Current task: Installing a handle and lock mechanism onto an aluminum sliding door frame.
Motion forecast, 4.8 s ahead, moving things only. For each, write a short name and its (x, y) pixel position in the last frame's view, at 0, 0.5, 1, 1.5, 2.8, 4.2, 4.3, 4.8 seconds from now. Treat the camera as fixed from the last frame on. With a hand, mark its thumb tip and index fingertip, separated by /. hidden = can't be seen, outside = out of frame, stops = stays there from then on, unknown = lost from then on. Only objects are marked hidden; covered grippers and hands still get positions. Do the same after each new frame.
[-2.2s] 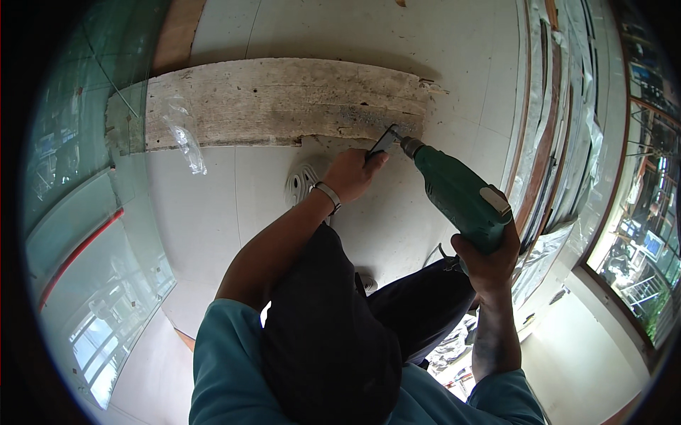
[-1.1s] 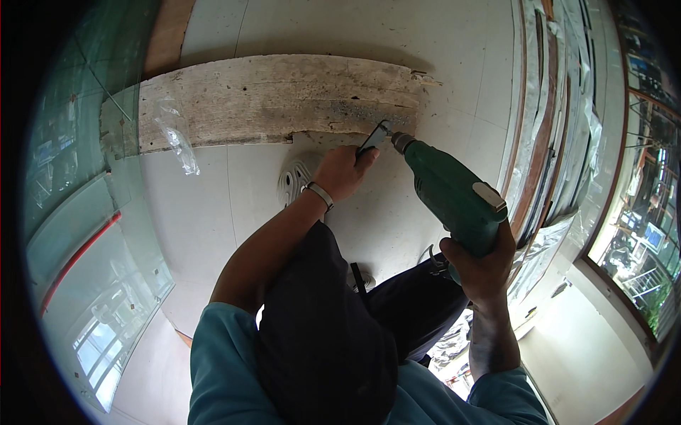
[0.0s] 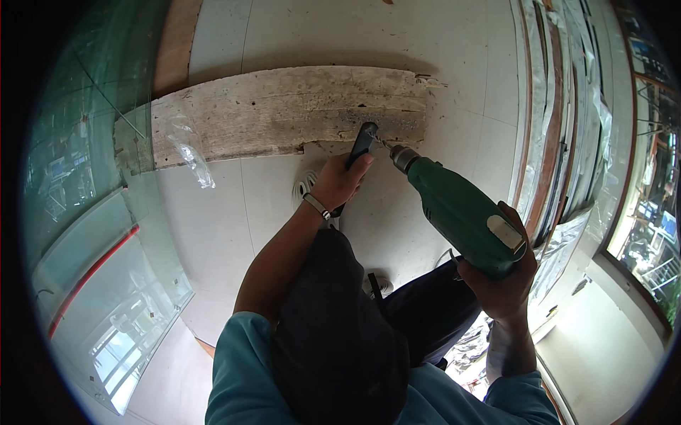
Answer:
green electric drill: (463, 215) (446, 210) (443, 207) (446, 211) (443, 217) (438, 217) (439, 215) (495, 230)
flat black handle plate: (360, 148) (363, 151) (372, 152) (373, 152) (368, 152) (361, 145) (360, 145) (331, 143)
left hand: (368, 155)/(358, 177) (372, 160)/(358, 175) (377, 161)/(363, 172) (376, 163)/(365, 171) (377, 161)/(364, 171) (369, 154)/(356, 167) (369, 153)/(355, 166) (346, 130)/(339, 156)
right hand: (467, 262)/(499, 202) (456, 252)/(484, 201) (448, 249)/(477, 200) (445, 255)/(477, 205) (442, 266)/(477, 217) (437, 269)/(478, 216) (437, 268)/(475, 215) (488, 289)/(513, 245)

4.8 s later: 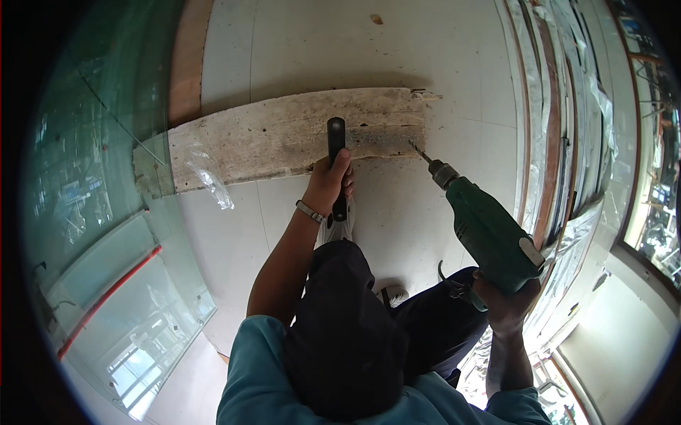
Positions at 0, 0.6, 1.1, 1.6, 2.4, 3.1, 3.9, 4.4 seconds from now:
green electric drill: (490, 232) (554, 393) outside outside outside (483, 418) (491, 380) (491, 381)
flat black handle plate: (337, 165) (169, 191) (349, 371) outside outside (489, 424) outside outside
left hand: (349, 152)/(345, 176) (175, 119)/(168, 172) (441, 352)/(379, 344) (462, 424)/(457, 420) outside outside outside outside
right hand: (487, 287)/(509, 244) outside/(567, 402) outside outside outside outside/(486, 420) (484, 391)/(492, 387) outside

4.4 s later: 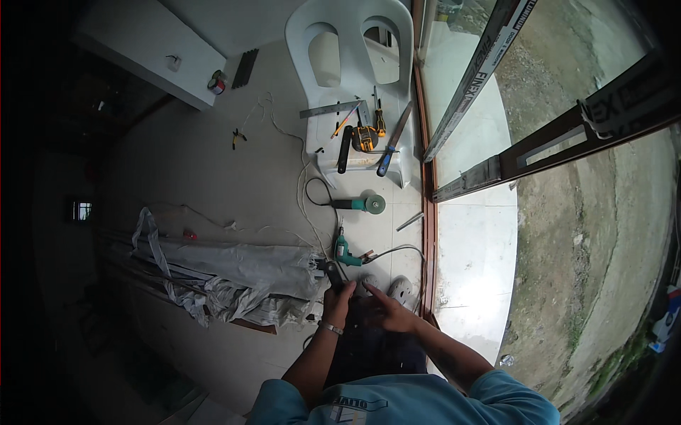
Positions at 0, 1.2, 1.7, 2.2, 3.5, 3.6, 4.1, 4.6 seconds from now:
flat black handle plate: (334, 278) (292, 225) (305, 186) (336, 206) (497, 130) (501, 136) (498, 151) (503, 159)
black handle with lock mechanism: (345, 149) (352, 140) (324, 169) (372, 208) (524, 138) (525, 142) (526, 149) (551, 142)
left hand: (350, 285)/(350, 289) (304, 225)/(306, 230) (320, 183)/(323, 192) (369, 214)/(371, 219) (517, 139)/(515, 138) (522, 144)/(519, 142) (523, 150)/(520, 147) (523, 155)/(525, 144)
right hand: (371, 320)/(368, 286) (348, 159)/(359, 150) (327, 187)/(330, 179) (383, 260)/(386, 218) (553, 265)/(561, 254) (555, 275)/(562, 266) (563, 227)/(577, 214) (585, 153)/(593, 139)

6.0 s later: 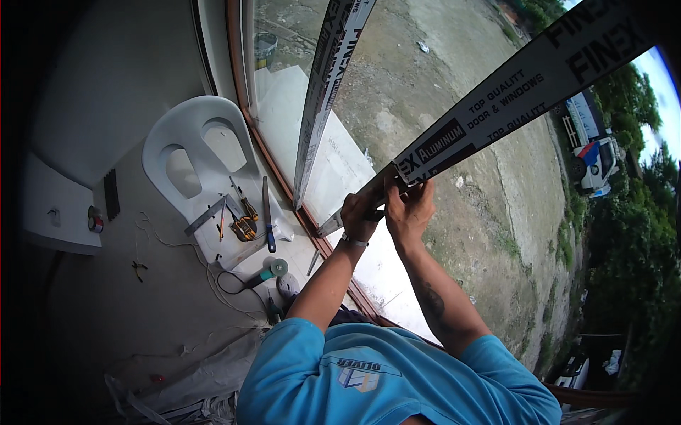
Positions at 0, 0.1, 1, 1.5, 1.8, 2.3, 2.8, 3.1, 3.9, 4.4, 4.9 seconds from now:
flat black handle plate: (373, 216) (374, 216) (378, 216) (381, 222) (377, 219) (351, 220) (375, 224) (372, 222) (353, 224) (355, 223) (355, 231)
black handle with lock mechanism: (385, 195) (385, 195) (385, 197) (389, 199) (392, 200) (386, 199) (387, 199) (387, 200) (393, 207) (397, 206) (407, 218)
left hand: (379, 201)/(373, 189) (380, 201)/(374, 189) (379, 201)/(379, 196) (383, 205)/(381, 198) (385, 206)/(380, 195) (371, 213)/(364, 211) (383, 218)/(378, 214) (381, 218)/(376, 226) (368, 212)/(369, 213) (373, 214)/(373, 212) (377, 226)/(374, 223)
right hand: (393, 182)/(421, 166) (394, 182)/(422, 167) (390, 185)/(403, 176) (393, 189)/(419, 177) (400, 193)/(419, 183) (400, 191)/(417, 181) (398, 190)/(417, 180) (398, 190)/(417, 180) (400, 195)/(420, 184) (408, 207)/(431, 199) (389, 216)/(406, 199)

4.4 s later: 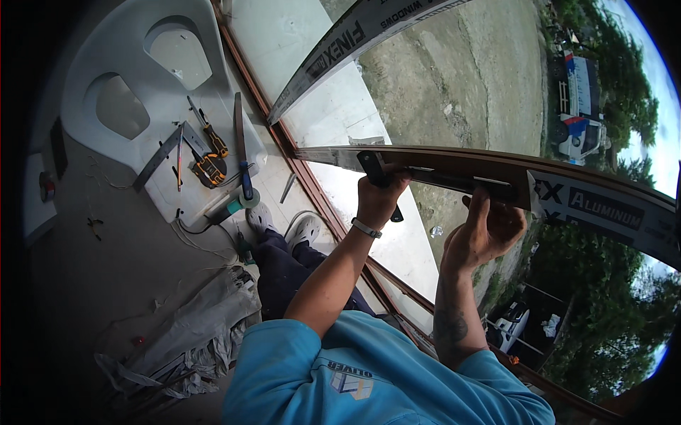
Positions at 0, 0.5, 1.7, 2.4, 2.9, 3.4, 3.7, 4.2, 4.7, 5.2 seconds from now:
flat black handle plate: (379, 183) (377, 192) (394, 198) (401, 180) (363, 249) (231, 278) (220, 312) (219, 313) (220, 317) (222, 321)
black handle with lock mechanism: (452, 182) (463, 203) (458, 184) (462, 187) hidden hidden hidden hidden hidden hidden
left hand: (406, 175)/(405, 171) (408, 191)/(405, 186) (410, 172)/(399, 190) (388, 147)/(401, 157) (347, 214)/(361, 214) (239, 271)/(241, 276) (223, 305)/(223, 307) (226, 308)/(223, 308) (226, 312)/(224, 312) (228, 316)/(225, 317)
right hand: (477, 198)/(509, 199) (445, 200)/(472, 182) (489, 184)/(500, 170) (491, 170)/(509, 155) (376, 241)/(374, 227) (259, 225)/(259, 212) (197, 207)/(196, 204) (185, 215)/(188, 207) (182, 210)/(185, 208) (177, 175)/(177, 171)

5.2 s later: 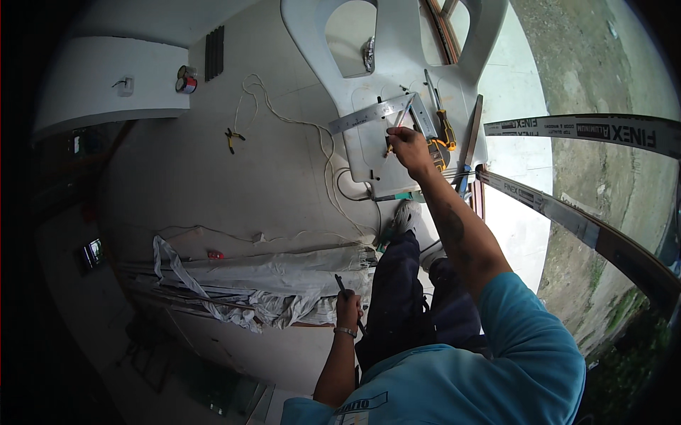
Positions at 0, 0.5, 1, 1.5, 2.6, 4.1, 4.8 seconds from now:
flat black handle plate: (347, 297) (352, 297) (351, 293) (437, 269) (604, 331) (606, 338) (598, 307)
yellow and black screwdriver: (444, 119) (445, 109) (466, 119) (557, 283) (587, 347) (596, 354) (580, 317)
left hand: (357, 295)/(353, 295) (361, 292)/(358, 291) (363, 290)/(359, 289) (447, 269)/(451, 267) (610, 339)/(603, 328) (595, 360)/(576, 356) (598, 334)/(593, 320)
right hand: (391, 138)/(388, 133) (444, 110)/(452, 109) (465, 113)/(456, 111) (549, 272)/(550, 266) (586, 345)/(588, 333) (596, 352)/(597, 343) (598, 292)/(595, 292)

